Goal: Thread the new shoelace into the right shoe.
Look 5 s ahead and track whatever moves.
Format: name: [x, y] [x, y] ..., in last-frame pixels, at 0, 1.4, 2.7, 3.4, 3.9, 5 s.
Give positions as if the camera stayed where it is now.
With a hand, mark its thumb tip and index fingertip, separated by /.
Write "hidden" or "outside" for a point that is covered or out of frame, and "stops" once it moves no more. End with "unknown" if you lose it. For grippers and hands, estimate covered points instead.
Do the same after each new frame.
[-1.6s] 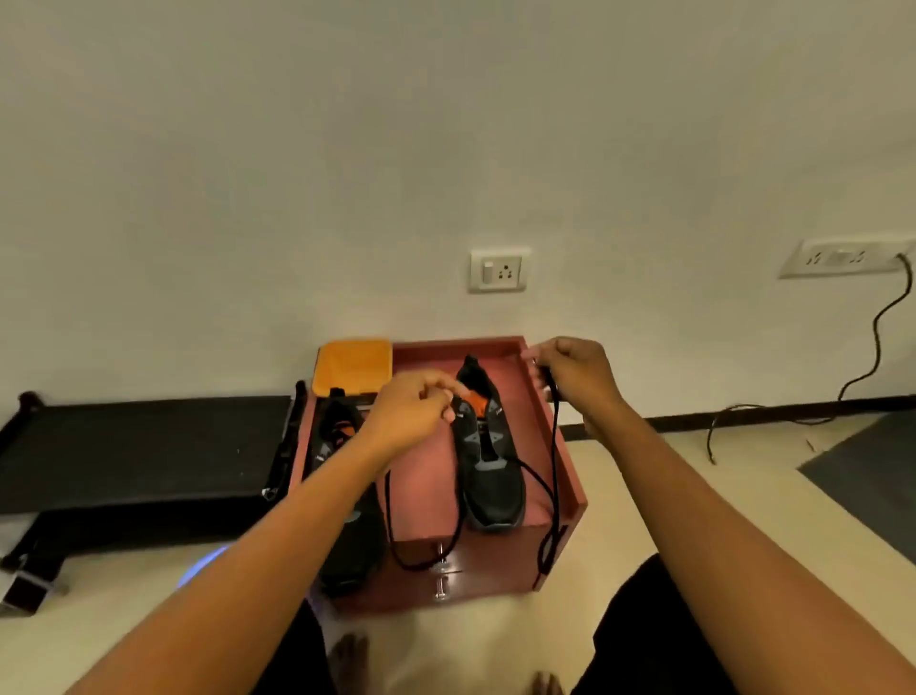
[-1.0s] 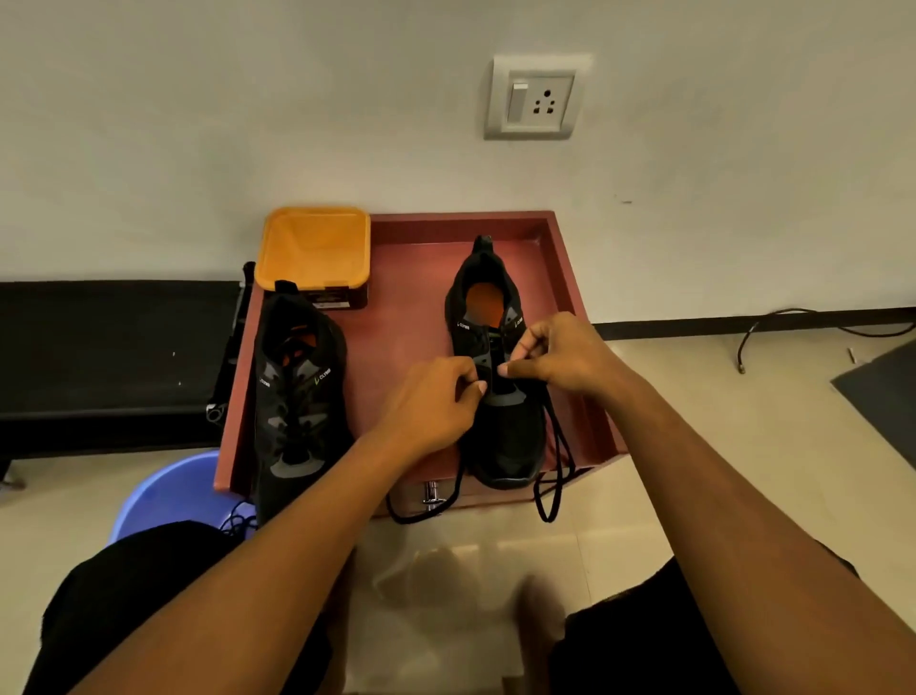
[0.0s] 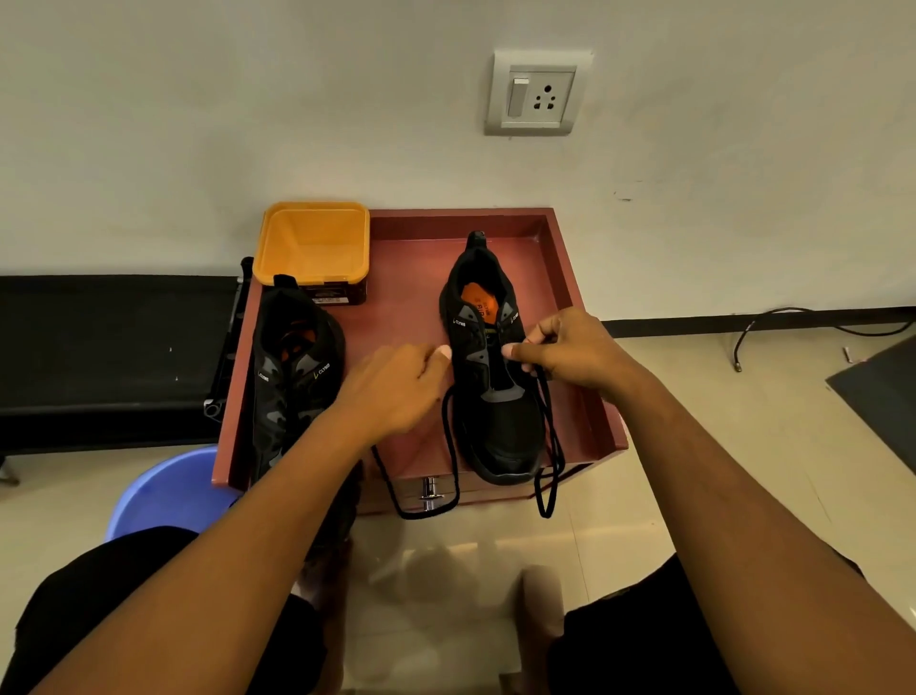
black shoelace: [547, 408] hidden hidden [649, 300] [568, 423] [519, 377]

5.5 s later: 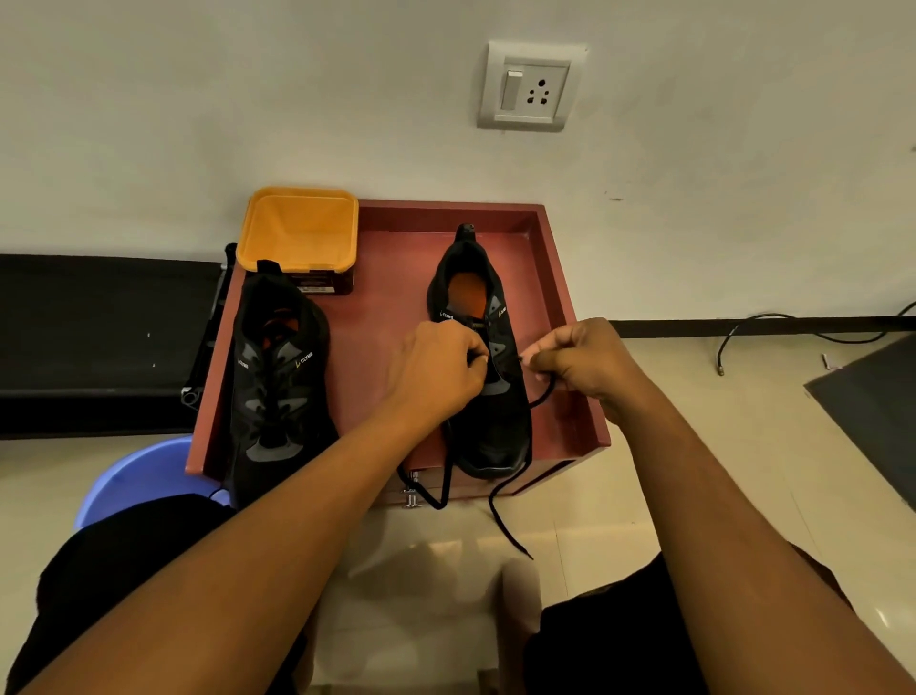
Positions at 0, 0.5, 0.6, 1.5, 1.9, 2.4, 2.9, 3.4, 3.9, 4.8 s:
black shoelace: [544, 394] [540, 395] [540, 394] [526, 378] [513, 372] [501, 377] [434, 387] [428, 392] [421, 405] [445, 387]
left hand: [481, 351]/[489, 348] [490, 359]/[489, 354] [490, 359]/[489, 351] [491, 364]/[486, 367] [490, 364]/[489, 371] [476, 370]/[478, 376] [423, 370]/[415, 371] [417, 349]/[437, 352] [479, 372]/[462, 373] [454, 355]/[454, 363]
right hand: [535, 365]/[529, 362] [517, 366]/[515, 367] [513, 364]/[514, 367] [505, 359]/[506, 360] [494, 353]/[513, 365] [497, 363]/[510, 367] [501, 359]/[511, 366] [511, 377]/[503, 363] [504, 377]/[508, 370] [513, 375]/[507, 366]

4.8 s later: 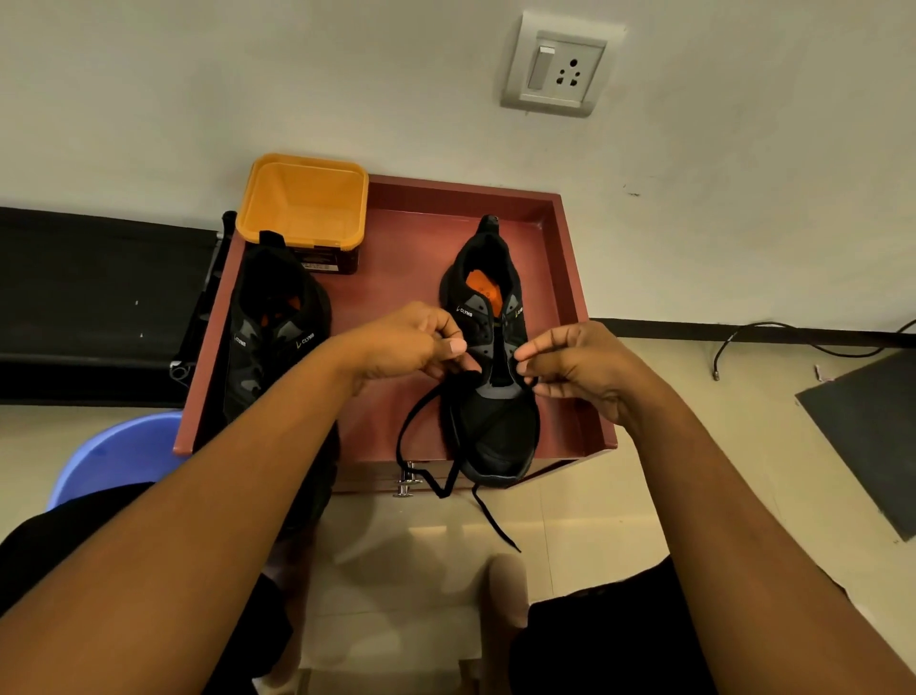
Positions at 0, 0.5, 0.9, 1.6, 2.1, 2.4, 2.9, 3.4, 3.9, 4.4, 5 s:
black shoelace: [452, 378] [452, 397] [513, 361] [519, 365] [526, 369] [531, 408] [458, 397] [449, 363] [472, 354] [463, 370] [445, 360]
left hand: [465, 346]/[464, 354] [445, 347]/[466, 341] [514, 350]/[508, 336] [510, 361]/[511, 362] [500, 361]/[500, 364] [498, 358]/[491, 363] [459, 376]/[459, 377] [425, 366]/[427, 368] [452, 357]/[443, 361] [460, 366]/[454, 370] [408, 355]/[401, 365]
right hand: [524, 370]/[517, 360] [543, 363]/[533, 355] [523, 362]/[523, 360] [529, 364]/[529, 362] [523, 339]/[528, 356] [496, 342]/[524, 357] [504, 344]/[525, 348] [517, 349]/[531, 351] stops

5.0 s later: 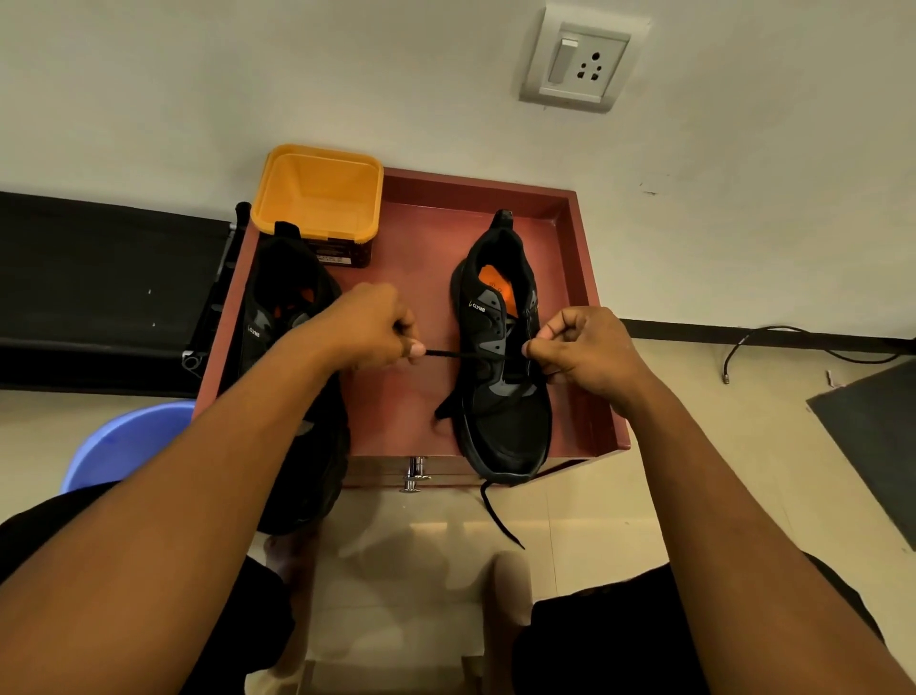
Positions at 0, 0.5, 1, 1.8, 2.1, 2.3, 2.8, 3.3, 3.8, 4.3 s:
black shoelace: [458, 355] [465, 355] [473, 361] [458, 359] [470, 358] [458, 350] [466, 350] [472, 347] [455, 351] [518, 371]
left hand: [421, 350]/[415, 360] [433, 353]/[423, 361] [458, 360]/[453, 361] [428, 355]/[423, 364] [457, 355]/[458, 355] [420, 350]/[415, 353] [438, 350]/[436, 356] [427, 337]/[430, 351] [449, 322]/[455, 309] [516, 374]/[511, 358]
right hand: [528, 348]/[540, 349] [528, 349]/[541, 352] [529, 349]/[541, 352] [528, 350]/[541, 354] [529, 349]/[541, 354] [529, 349]/[540, 353] [529, 348]/[541, 353] [531, 350]/[540, 354] [544, 341]/[546, 355] [527, 357]/[534, 369]

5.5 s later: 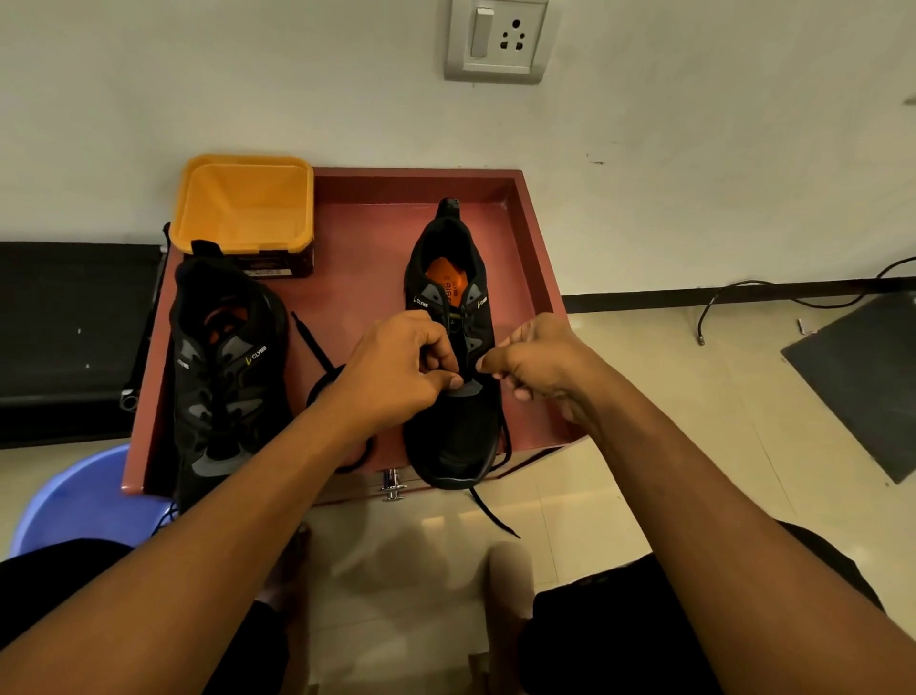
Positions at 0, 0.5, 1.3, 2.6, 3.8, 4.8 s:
black sneaker with orange lining: [455, 350] [449, 345] [446, 345] [438, 340] [436, 343] [467, 329]
black shoelace: [472, 373] [455, 363] [453, 358] [430, 353] [447, 361] [467, 341]
left hand: [456, 385]/[449, 375] [432, 356]/[427, 342] [429, 361]/[423, 357] [378, 347]/[386, 337] [437, 354]/[436, 349] [430, 353]/[441, 329]
right hand: [479, 363]/[495, 378] [496, 353]/[501, 351] [481, 356]/[472, 344] [474, 318]/[487, 328] [461, 352]/[462, 343] [540, 332]/[521, 326]

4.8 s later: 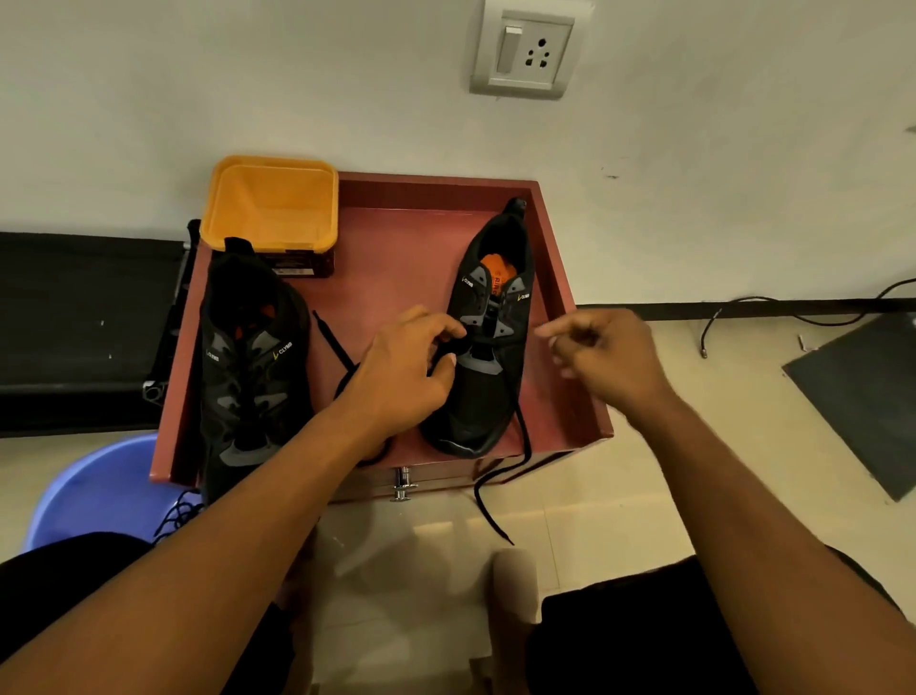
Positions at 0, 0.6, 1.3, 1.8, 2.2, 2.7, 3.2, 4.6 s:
black shoelace: [487, 344] [478, 341] [450, 336] [523, 403] [549, 349] [528, 318] [521, 382] [549, 412]
left hand: [450, 354]/[461, 331] [450, 338]/[454, 331] [419, 327]/[417, 333] [505, 391]/[508, 380] [485, 376]/[461, 401] [500, 401]/[454, 326] [498, 395]/[448, 329] [498, 362]/[507, 336]
right hand: [557, 337]/[538, 331] [490, 316]/[510, 309] [482, 323]/[513, 303] [498, 295]/[518, 314] [573, 343]/[565, 356] [613, 293]/[599, 273] [510, 357]/[517, 365] [499, 339]/[502, 356]

